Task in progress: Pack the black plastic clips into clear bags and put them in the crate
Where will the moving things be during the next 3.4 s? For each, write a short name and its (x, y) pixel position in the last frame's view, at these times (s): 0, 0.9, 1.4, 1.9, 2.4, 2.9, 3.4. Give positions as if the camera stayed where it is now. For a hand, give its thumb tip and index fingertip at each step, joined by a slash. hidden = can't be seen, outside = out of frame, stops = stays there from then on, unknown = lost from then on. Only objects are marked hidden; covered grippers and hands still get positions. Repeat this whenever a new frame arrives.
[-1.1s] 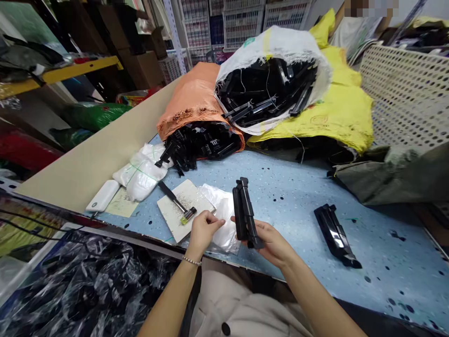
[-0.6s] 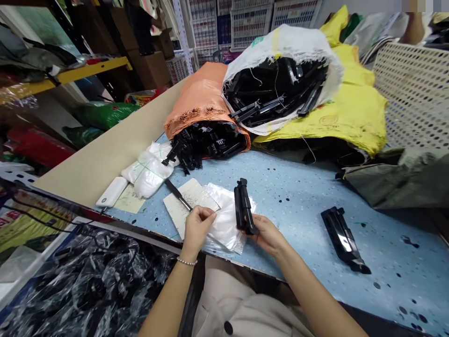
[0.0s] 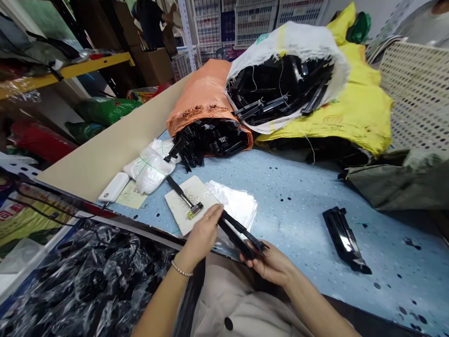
black plastic clip: (241, 236) (166, 278) (176, 264) hidden hidden hidden hidden
clear plastic bag: (223, 236) (164, 276) (174, 264) hidden hidden hidden hidden
left hand: (214, 226)/(225, 208) (181, 306)/(192, 296) (181, 269)/(179, 264) unknown
right hand: (246, 244)/(245, 246) (238, 249)/(236, 246) (240, 245)/(239, 243) (257, 233)/(254, 234) (271, 227)/(269, 225) (242, 216)/(240, 222) (244, 219)/(245, 225)

